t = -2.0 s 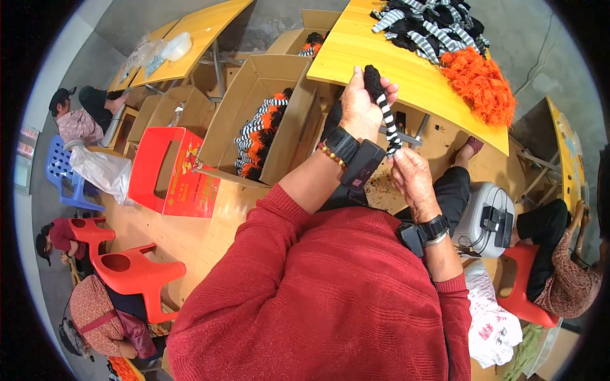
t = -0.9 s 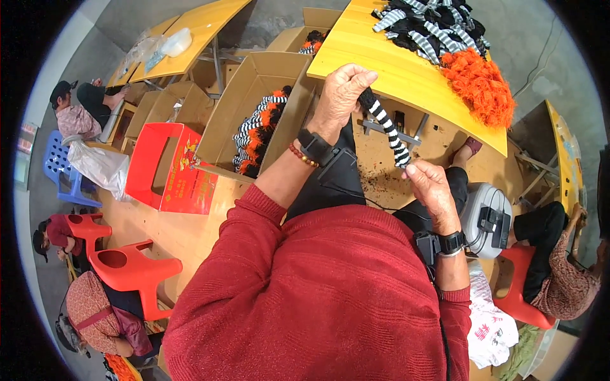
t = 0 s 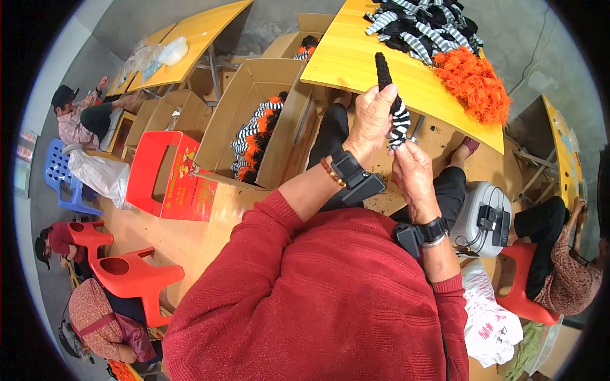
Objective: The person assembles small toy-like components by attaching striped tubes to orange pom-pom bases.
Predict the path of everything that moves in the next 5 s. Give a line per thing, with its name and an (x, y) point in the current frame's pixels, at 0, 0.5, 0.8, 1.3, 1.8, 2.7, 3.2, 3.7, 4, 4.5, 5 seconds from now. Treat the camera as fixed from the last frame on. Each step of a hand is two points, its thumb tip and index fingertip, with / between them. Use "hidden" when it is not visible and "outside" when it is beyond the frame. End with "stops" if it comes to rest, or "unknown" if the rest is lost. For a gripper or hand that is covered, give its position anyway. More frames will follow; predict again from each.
black-and-white striped fabric tube with black boot: (396, 107) (391, 116) (392, 124) (384, 121) (381, 118) (390, 136) (399, 139) (394, 137) (392, 139) (390, 126) (392, 126)
left hand: (391, 85)/(396, 99) (383, 100)/(386, 113) (368, 79)/(380, 89) (367, 76)/(377, 85) (364, 72)/(373, 84) (383, 106)/(383, 114) (363, 117)/(375, 103) (376, 112)/(383, 111) (381, 108)/(381, 118) (373, 87)/(381, 101) (383, 93)/(389, 107)
right hand: (400, 146)/(391, 156) (402, 156)/(395, 168) (405, 162)/(399, 175) (392, 156)/(387, 167) (389, 152)/(384, 163) (425, 162)/(437, 177) (422, 173)/(423, 192) (417, 175)/(415, 192) (417, 172)/(416, 188) (409, 162)/(408, 179) (409, 158)/(408, 178)

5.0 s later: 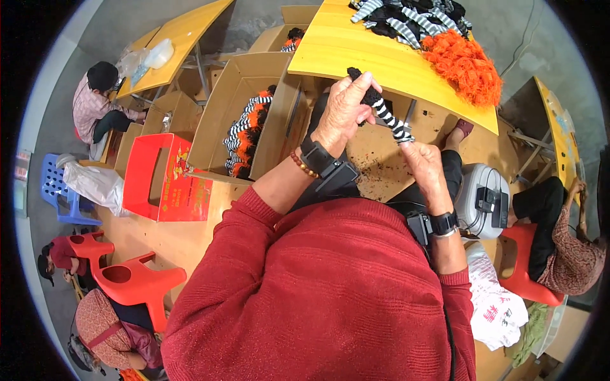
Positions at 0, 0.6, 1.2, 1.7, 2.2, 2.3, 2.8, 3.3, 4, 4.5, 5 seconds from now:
black-and-white striped fabric tube with black boot: (382, 110) (384, 117) (387, 116) (382, 119) (384, 118) (382, 118) (315, 122) (348, 122) (373, 142) (363, 127) (368, 135)
thin dark rod: hidden hidden hidden hidden hidden hidden (415, 100) (408, 60) (413, 67) stops
left hand: (371, 76)/(378, 91) (375, 91)/(380, 105) (377, 127)/(370, 137) (368, 90)/(373, 96) (382, 94)/(378, 106) (371, 92)/(367, 105) (301, 99)/(304, 111) (332, 90)/(340, 103) (375, 111)/(373, 124) (350, 100)/(348, 108) (340, 118)/(341, 123)
right hand: (402, 141)/(403, 161) (398, 142)/(399, 162) (407, 148)/(405, 166) (402, 150)/(403, 167) (399, 145)/(399, 165) (402, 148)/(404, 167) (434, 128)/(437, 131) (426, 81)/(427, 82) (375, 140)/(367, 144) (389, 144)/(391, 150) (409, 140)/(412, 136)

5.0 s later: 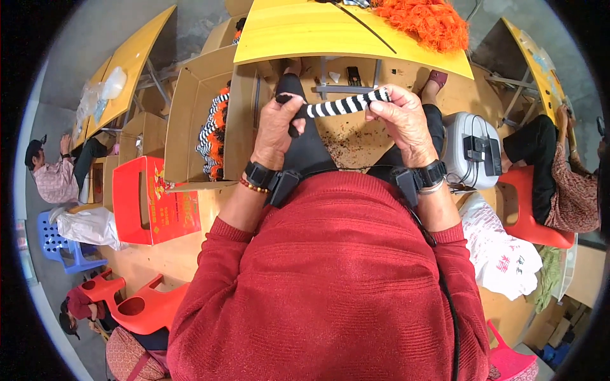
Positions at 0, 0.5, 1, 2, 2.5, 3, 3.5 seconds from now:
black-and-white striped fabric tube with black boot: (329, 109) (349, 118) (335, 133) (319, 131) (310, 131) (325, 112) (344, 118)
fluffy orange pom-pom ring: hidden hidden hidden hidden hidden (387, 46) (377, 94)
left hand: (297, 98)/(300, 102) (350, 112)/(351, 96) (349, 108)/(350, 106) (322, 107)/(326, 107) (311, 115)/(314, 116) (329, 98)/(332, 93) (353, 112)/(357, 94)
right hand: (373, 104)/(375, 99) (358, 115)/(358, 110) (356, 105)/(366, 106) (407, 16)/(406, 16) (386, 23)/(386, 24) (392, 44)/(389, 44) (379, 84)/(380, 90)

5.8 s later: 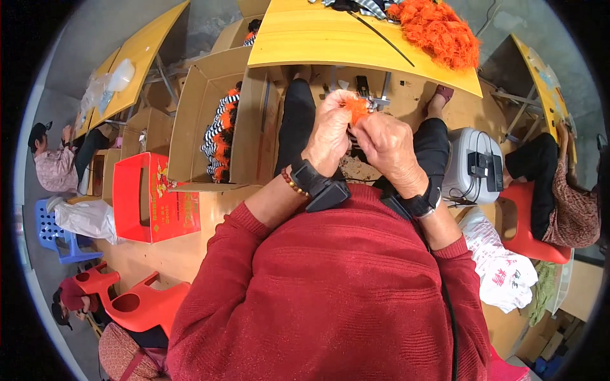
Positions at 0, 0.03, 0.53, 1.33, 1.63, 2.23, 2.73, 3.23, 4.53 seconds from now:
black-and-white striped fabric tube with black boot: (354, 143) (354, 143) (351, 141) (361, 152) (359, 142) (368, 125) (375, 122) (369, 124) (216, 94)
fluffy orange pom-pom ring: (356, 110) (356, 110) (356, 120) (371, 126) (370, 122) (369, 140) (371, 142) (359, 142) (209, 88)
left hand: (356, 104)/(356, 97) (355, 103)/(354, 96) (353, 107)/(352, 104) (357, 121)/(364, 110) (356, 124)/(363, 117) (382, 125)/(390, 116) (370, 126)/(383, 133) (360, 147)/(366, 142) (206, 87)/(210, 89)
right hand: (357, 131)/(365, 128) (358, 134)/(365, 129) (389, 113)/(392, 115) (388, 112)/(390, 118) (409, 100)/(406, 106) (386, 92)/(388, 98) (399, 88)/(400, 96) (398, 90)/(400, 99) (372, 115)/(370, 104)

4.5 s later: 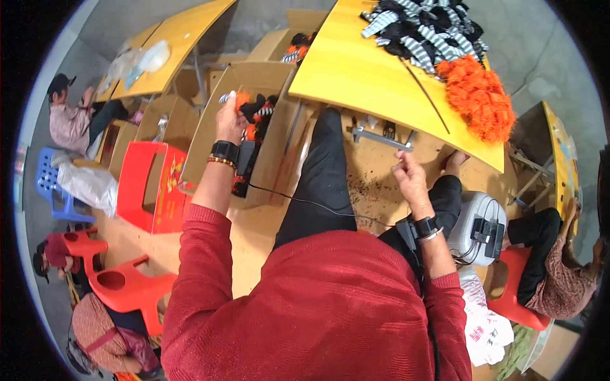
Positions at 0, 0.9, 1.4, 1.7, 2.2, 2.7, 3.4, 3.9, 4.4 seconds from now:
inside-out grey striped fabric tube with black boot: (379, 24) (380, 23) (377, 22) (356, 40) (376, 87) (393, 144) (395, 189) (396, 202) (389, 205)
left hand: (239, 97)/(243, 99) (364, 41)/(359, 36) (359, 36)/(354, 37) (343, 54)/(341, 53) (370, 121)/(371, 102) (388, 155)/(393, 132) (393, 174)/(392, 176) (395, 183)/(396, 183) (397, 187)/(393, 187)
right hand: (396, 168)/(397, 156) (415, 106)/(420, 100) (415, 107)/(419, 99) (417, 106)/(421, 100) (411, 112)/(412, 105) (398, 163)/(393, 162) (412, 181)/(409, 183) (415, 196)/(411, 193) (409, 197)/(403, 195)

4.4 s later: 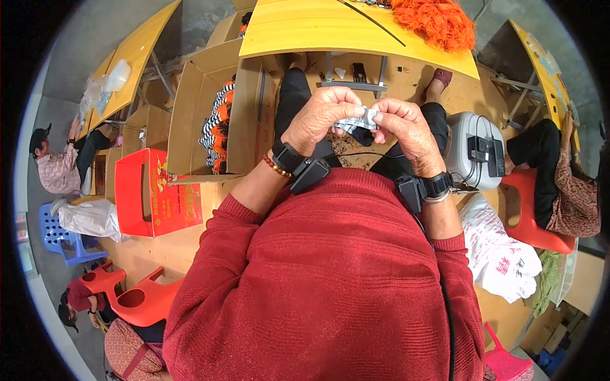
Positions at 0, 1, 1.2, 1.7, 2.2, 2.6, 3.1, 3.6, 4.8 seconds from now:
inside-out grey striped fabric tube with black boot: (355, 123) (357, 123) (359, 115) (360, 97) (355, 94) (357, 98) (360, 98) (357, 107) (357, 105)
left hand: (361, 108)/(358, 111) (362, 110)/(358, 112) (356, 107)/(353, 105) (361, 94)/(365, 92) (352, 93)/(356, 94) (353, 96)/(358, 96) (347, 91)/(354, 95) (354, 102)/(351, 103) (350, 113)/(357, 119)
right hand: (377, 114)/(372, 115) (371, 117)/(366, 118) (372, 114)/(368, 118) (365, 97)/(365, 102) (363, 98)/(365, 100) (367, 97)/(366, 96) (371, 98)/(370, 101) (366, 106)/(365, 112) (364, 113)/(359, 119)

